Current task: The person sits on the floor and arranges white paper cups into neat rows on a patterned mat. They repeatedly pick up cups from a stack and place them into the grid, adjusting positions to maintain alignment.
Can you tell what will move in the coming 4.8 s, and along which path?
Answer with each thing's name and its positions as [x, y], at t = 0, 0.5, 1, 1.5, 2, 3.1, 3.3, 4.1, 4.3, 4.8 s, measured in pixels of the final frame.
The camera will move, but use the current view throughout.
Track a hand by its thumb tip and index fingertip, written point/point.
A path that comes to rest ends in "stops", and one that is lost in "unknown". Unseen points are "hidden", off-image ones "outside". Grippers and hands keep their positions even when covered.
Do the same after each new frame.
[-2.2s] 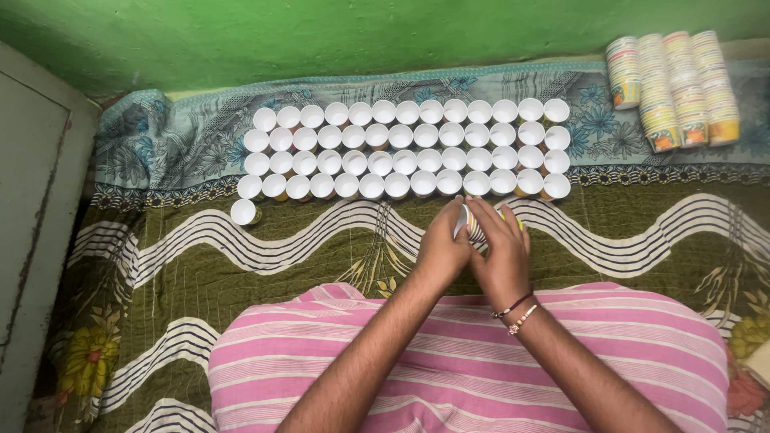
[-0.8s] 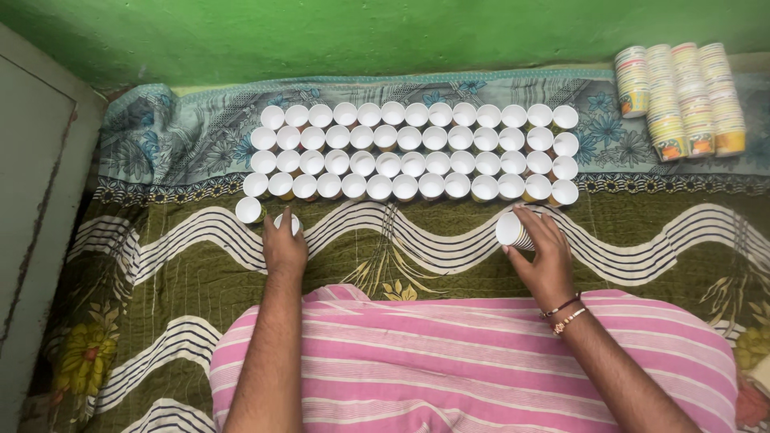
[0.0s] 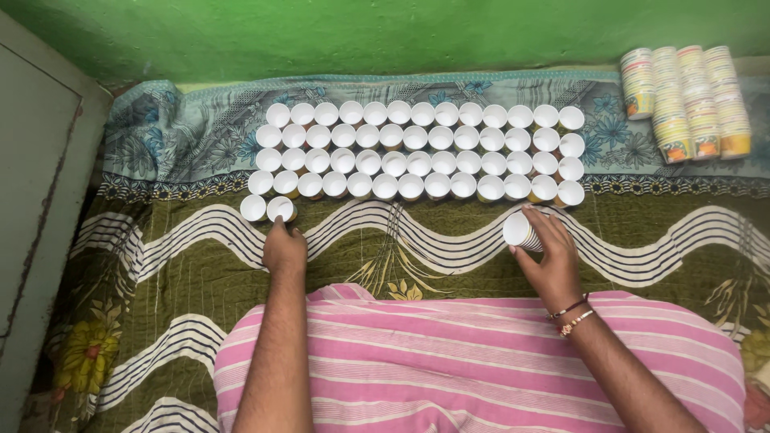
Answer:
stack of nested paper cups: [522, 231] [522, 230] [516, 232] [494, 226] [493, 224] [514, 225] [531, 228] [531, 231] [526, 231] [521, 231]
white paper cup: hidden hidden hidden hidden hidden [453, 212] [386, 210] [323, 228] [320, 223] [309, 210]
left hand: [296, 231]/[278, 216] [296, 231]/[274, 214] [297, 235]/[271, 217] [436, 223]/[426, 198] [489, 229]/[480, 195] [447, 224]/[429, 187] [384, 221]/[373, 189] [335, 251]/[321, 235] [332, 248]/[318, 237] [322, 240]/[302, 217]
right hand: [511, 249]/[524, 208] [510, 249]/[525, 206] [505, 252]/[517, 208] [485, 248]/[498, 202] [488, 246]/[490, 199] [498, 245]/[512, 205] [518, 245]/[535, 205] [520, 248]/[535, 209] [514, 247]/[529, 207] [509, 249]/[523, 208]

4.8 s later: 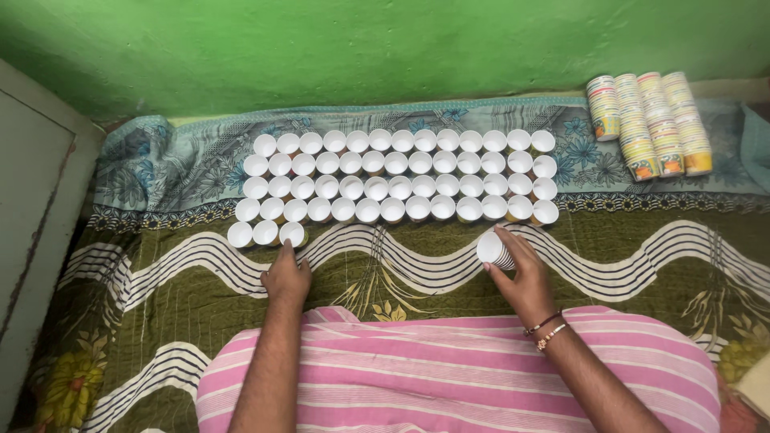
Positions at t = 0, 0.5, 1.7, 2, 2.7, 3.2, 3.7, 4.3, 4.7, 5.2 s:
stack of nested paper cups: [496, 250] [495, 250] [465, 258] [466, 255] [504, 243] [510, 237] [500, 238] [494, 238] [494, 236] [475, 245]
white paper cup: hidden hidden hidden hidden [394, 232] [340, 244] [320, 240] [312, 241] stops
left hand: [306, 264]/[286, 241] [309, 263]/[286, 239] [465, 261]/[451, 228] [464, 258]/[453, 227] [391, 242]/[377, 212] [339, 258]/[328, 229] [322, 255]/[313, 229] [320, 254]/[306, 231] [317, 262]/[306, 234] [440, 246]/[425, 213]
right hand: [485, 267]/[496, 228] [486, 267]/[497, 228] [465, 279]/[461, 233] [466, 276]/[461, 231] [490, 259]/[502, 220] [498, 252]/[511, 214] [490, 253]/[501, 216] [485, 253]/[497, 215] [484, 252]/[495, 214] [469, 263]/[478, 223]

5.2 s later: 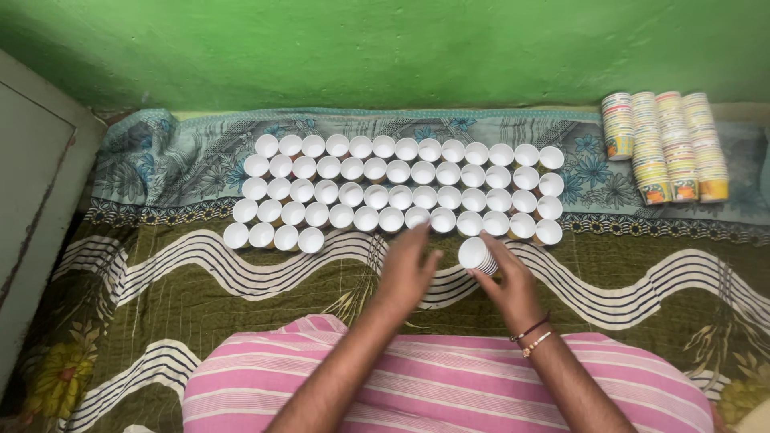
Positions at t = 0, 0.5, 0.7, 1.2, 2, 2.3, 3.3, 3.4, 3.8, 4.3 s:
stack of nested paper cups: [478, 255] [469, 259] [469, 262] [468, 264] [519, 250] [523, 252] [514, 253] [514, 252] [502, 254] [469, 258]
white paper cup: hidden hidden hidden hidden [394, 238] [343, 242] [334, 236] stops
left hand: [441, 253]/[428, 219] [474, 263]/[460, 231] [470, 266]/[462, 236] [465, 265]/[457, 234] [393, 247]/[386, 217] [348, 253]/[341, 225] [340, 248]/[333, 220] [341, 248]/[333, 220] [345, 248]/[343, 218] [459, 261]/[451, 234]
right hand: [470, 272]/[482, 232] [468, 283]/[467, 239] [468, 284]/[466, 239] [466, 283]/[464, 239] [509, 266]/[525, 228] [515, 267]/[532, 229] [505, 269]/[521, 231] [505, 268]/[521, 231] [491, 271]/[507, 233] [467, 277]/[477, 236]

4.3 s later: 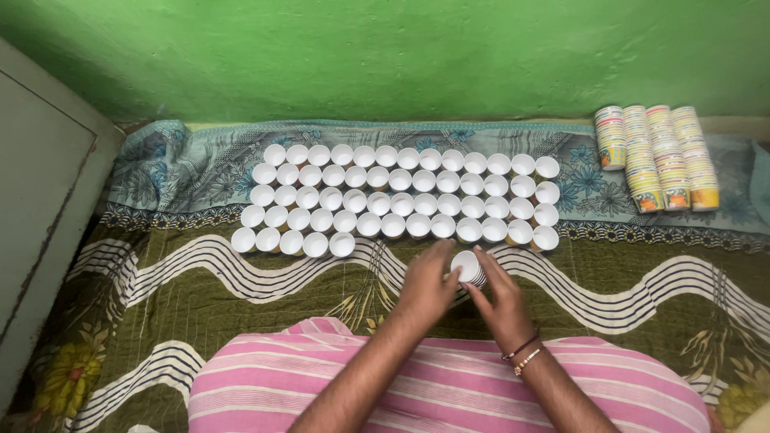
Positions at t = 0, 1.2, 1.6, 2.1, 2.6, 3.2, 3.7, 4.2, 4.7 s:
stack of nested paper cups: [468, 268] [470, 274] [503, 266] [513, 265] [511, 265] [505, 267] [497, 269] [476, 281] [476, 285]
white paper cup: hidden hidden [423, 250] [375, 250] [369, 246] stops
left hand: [458, 271]/[451, 246] [461, 277]/[460, 246] [426, 260]/[418, 230] [381, 263]/[367, 229] [370, 258]/[366, 226] [369, 264]/[363, 232] [375, 265]/[369, 227] [481, 290]/[466, 252] [480, 291]/[468, 257]
right hand: [466, 287]/[476, 247] [467, 291]/[468, 253] [495, 282]/[508, 246] [506, 281]/[520, 245] [505, 282]/[517, 245] [499, 284]/[511, 245] [491, 287]/[504, 249] [478, 301]/[475, 258] [476, 304]/[475, 262]

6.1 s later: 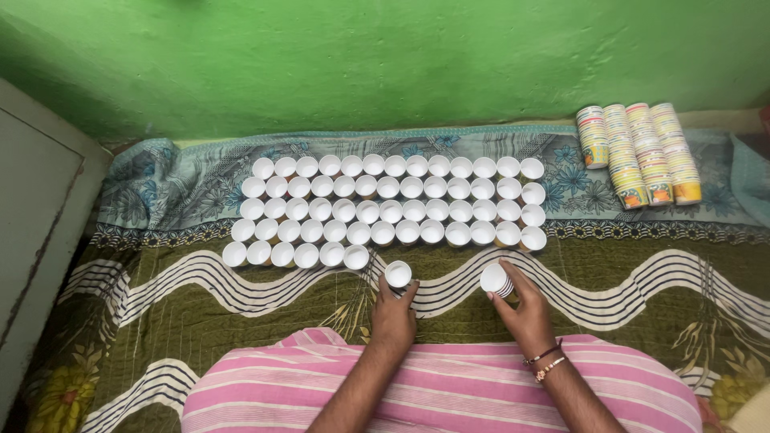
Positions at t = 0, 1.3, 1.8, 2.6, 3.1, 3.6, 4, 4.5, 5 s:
stack of nested paper cups: [497, 279] [490, 283] [485, 283] [468, 285] [476, 285] [492, 274] [492, 275] [493, 278] [486, 285]
white paper cup: [398, 275] [385, 263] [378, 258] stops
white paper cup: hidden hidden hidden hidden [453, 282] [409, 271] [406, 269] stops
left hand: [408, 313]/[416, 281] [407, 305]/[403, 273] [401, 298]/[399, 272] [466, 289]/[460, 259] [456, 289]/[447, 259] [405, 286]/[411, 251] [400, 284]/[408, 253] [395, 288]/[405, 263] [391, 295]/[402, 269]
right hand: [490, 295]/[501, 259] [484, 298]/[494, 262] [479, 299]/[490, 263] [465, 303]/[467, 263] [467, 302]/[473, 266] [485, 288]/[497, 254] [484, 290]/[496, 256] [485, 291]/[497, 258] [477, 301]/[489, 267]

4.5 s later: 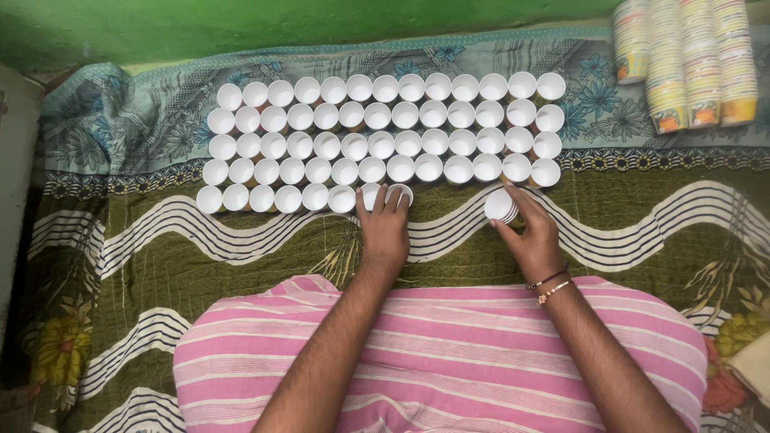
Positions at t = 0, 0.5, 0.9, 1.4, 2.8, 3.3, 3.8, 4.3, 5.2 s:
stack of nested paper cups: [502, 207] [494, 216] [495, 215] [475, 211] [511, 202] [505, 204] [499, 206] [497, 206] [489, 212]
left hand: [394, 223]/[404, 195] [390, 230]/[401, 202] [391, 228]/[400, 207] [464, 221]/[452, 186] [427, 212]/[421, 175] [423, 216]/[427, 178] [416, 218]/[432, 174] [418, 216]/[433, 176] [465, 235]/[458, 185]
right hand: [492, 222]/[507, 185] [484, 234]/[498, 196] [486, 232]/[500, 194] [470, 228]/[480, 189] [501, 216]/[519, 179] [495, 220]/[514, 184] [490, 223]/[508, 186] [488, 222]/[506, 186] [481, 224]/[502, 191]

